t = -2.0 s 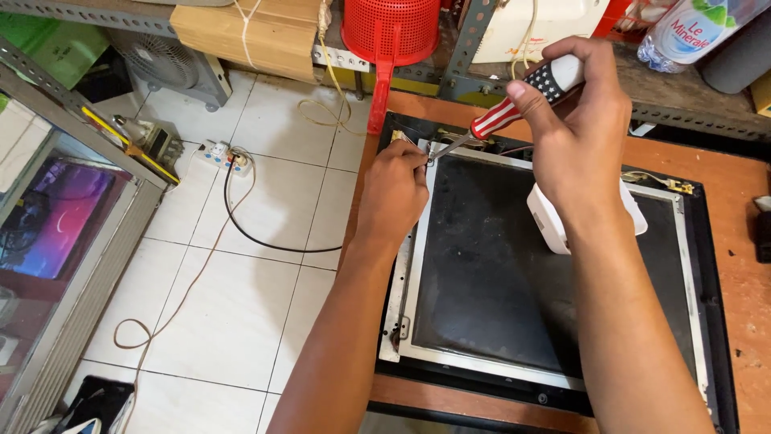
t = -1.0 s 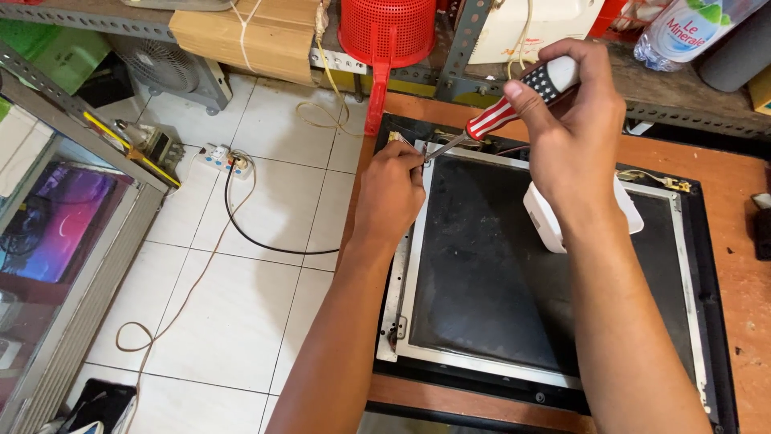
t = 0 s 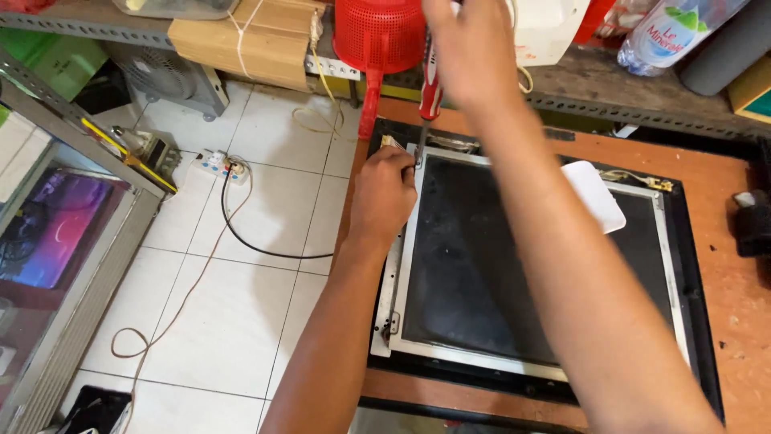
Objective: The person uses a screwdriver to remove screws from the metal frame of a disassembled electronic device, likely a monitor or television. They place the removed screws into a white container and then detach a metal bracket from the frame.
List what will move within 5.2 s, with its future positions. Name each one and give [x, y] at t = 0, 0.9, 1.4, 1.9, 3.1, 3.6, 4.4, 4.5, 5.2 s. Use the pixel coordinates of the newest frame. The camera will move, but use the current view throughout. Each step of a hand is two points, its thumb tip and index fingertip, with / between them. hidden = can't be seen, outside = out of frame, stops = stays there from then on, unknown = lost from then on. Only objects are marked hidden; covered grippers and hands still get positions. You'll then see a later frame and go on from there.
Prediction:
stars-and-stripes screwdriver: [431, 80] [423, 105] [438, 96] [458, 96] [495, 73] [688, 127] [739, 194] [742, 199] [761, 216]
left hand: [407, 170]/[415, 161] [427, 150]/[424, 145] [433, 145]/[430, 140] [443, 152]/[435, 143] [412, 159]/[425, 156] [408, 163]/[418, 163] [405, 157]/[412, 166] [412, 162]/[409, 166] [419, 166]/[402, 169]
right hand: [434, 3]/[441, 16] [432, 99]/[421, 70] [410, 70]/[402, 60] [436, 57]/[464, 48] [534, 61]/[526, 29] [732, 114]/outside outside outside outside

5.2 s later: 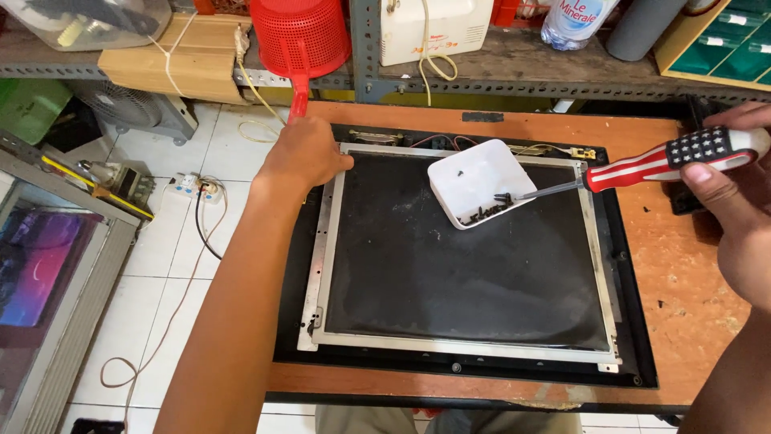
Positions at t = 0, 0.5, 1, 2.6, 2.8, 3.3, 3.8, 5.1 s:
stars-and-stripes screwdriver: [642, 169] [638, 171] [637, 172] hidden [407, 299] [308, 300] [252, 296] [241, 321]
metal-framed LCD panel: [464, 251] [464, 251] [464, 251] [464, 251] [464, 251] [464, 251] [464, 251] [446, 245]
left hand: [345, 161]/[329, 166] [341, 157]/[324, 163] [340, 155]/[327, 172] [286, 286]/[301, 265] [292, 345]/[295, 313] [281, 343]/[293, 317] [280, 343]/[291, 317] [319, 320]/[289, 296]
right hand: [698, 155]/[720, 123] [685, 160]/[706, 136] [685, 167]/[714, 138] unknown

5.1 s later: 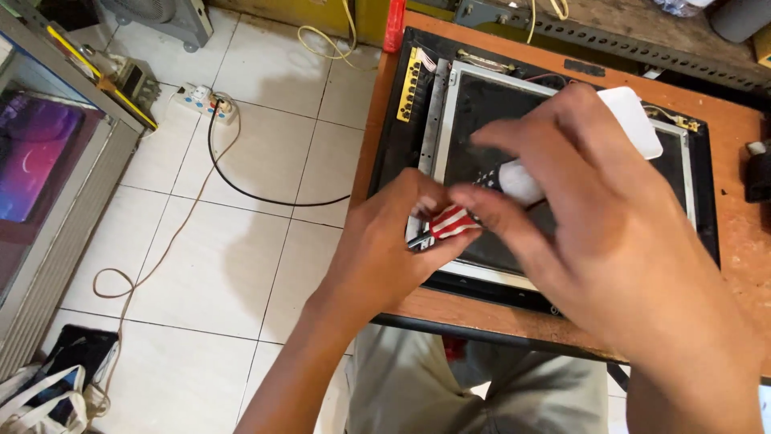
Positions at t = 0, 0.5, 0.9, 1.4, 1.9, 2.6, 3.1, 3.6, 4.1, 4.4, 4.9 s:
stars-and-stripes screwdriver: [464, 215] [470, 206] [474, 206] [465, 217] [477, 200] [481, 197] [582, 177] [684, 178] [704, 148] outside outside
left hand: [474, 239]/[442, 210] [475, 246]/[449, 202] [480, 252]/[454, 202] [469, 253]/[441, 233] [464, 245]/[463, 198] [436, 244]/[449, 214] [435, 260]/[438, 224] [455, 216]/[466, 208] [420, 56]/[422, 65] [417, 73]/[419, 79] [425, 95]/[434, 73]
right hand: [473, 204]/[477, 139] [497, 206]/[491, 138] [492, 206]/[492, 129] [485, 227]/[486, 146] [506, 190]/[518, 108] [493, 198]/[511, 116] [651, 174]/[675, 109] outside outside outside outside

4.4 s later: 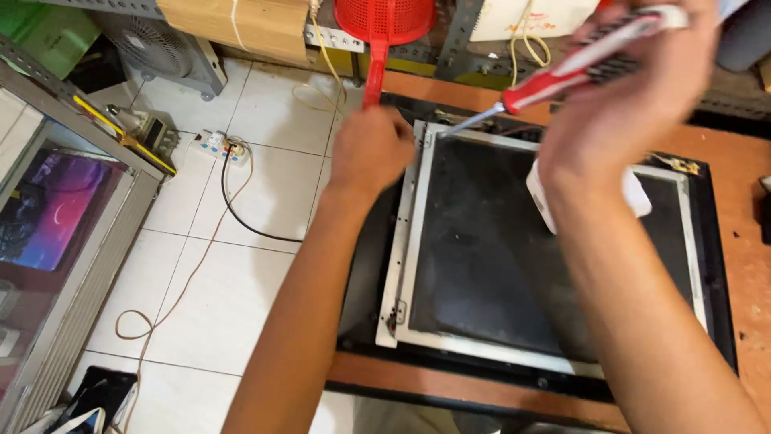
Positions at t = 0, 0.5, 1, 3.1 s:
stars-and-stripes screwdriver: [560, 76] [487, 69] [486, 72] [439, 67]
metal-framed LCD panel: [548, 253] [541, 246] [541, 245] [533, 248]
left hand: [393, 133]/[397, 137] [404, 151]/[412, 130] [402, 148]/[412, 130] [437, 122]/[419, 114]
right hand: [650, 27]/[647, 18] [526, 39]/[532, 16] [523, 45]/[527, 22] [475, 43]/[432, 49]

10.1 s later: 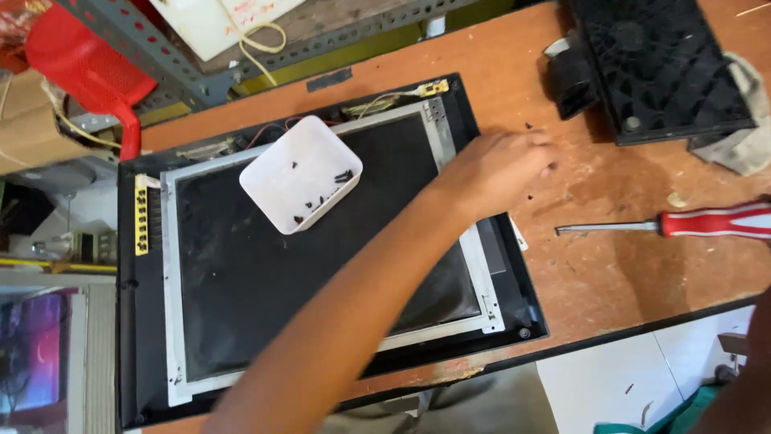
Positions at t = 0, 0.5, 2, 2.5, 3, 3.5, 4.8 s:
stars-and-stripes screwdriver: hidden hidden [556, 339] [551, 336] [520, 218] [556, 338] [543, 337]
metal-framed LCD panel: [323, 247] [323, 247] [326, 250] [327, 245] [329, 243] [328, 248] [340, 245]
left hand: [534, 170]/[539, 178] [489, 344]/[496, 268] [484, 337]/[476, 299] [490, 333]/[479, 306] [495, 339]/[481, 290] [490, 356]/[482, 307] [480, 194]/[462, 153]

